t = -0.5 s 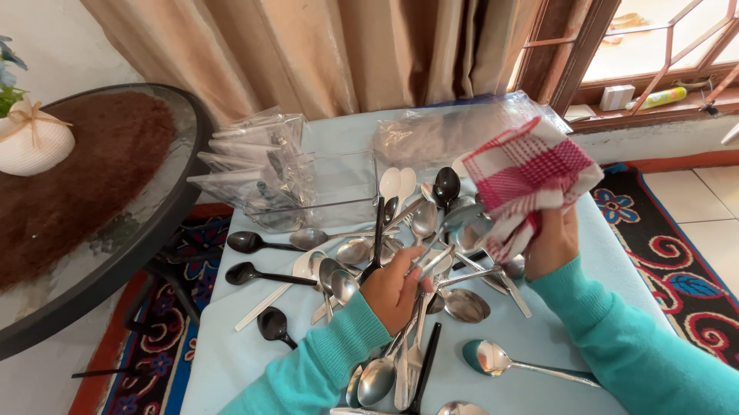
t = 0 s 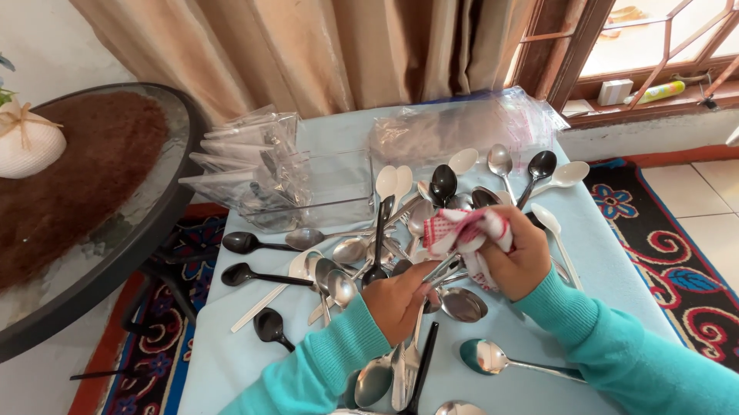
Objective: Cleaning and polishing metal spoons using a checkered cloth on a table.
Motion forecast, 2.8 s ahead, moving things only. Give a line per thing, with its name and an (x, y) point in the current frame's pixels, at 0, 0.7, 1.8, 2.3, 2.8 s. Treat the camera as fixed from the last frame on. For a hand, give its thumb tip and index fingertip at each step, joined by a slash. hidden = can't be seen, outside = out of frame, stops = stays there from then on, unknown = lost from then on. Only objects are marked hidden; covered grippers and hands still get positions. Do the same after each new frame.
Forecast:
red and white checkered cloth: (468, 236) (463, 233) (471, 221) (472, 236) (467, 238)
left hand: (426, 287)/(439, 260) (423, 285)/(432, 257) (421, 281)/(428, 248) (414, 302)/(441, 260) (419, 293)/(438, 259)
right hand: (480, 239)/(476, 218) (464, 240)/(466, 223) (481, 227)/(476, 217) (472, 238)/(476, 225) (468, 245)/(470, 215)

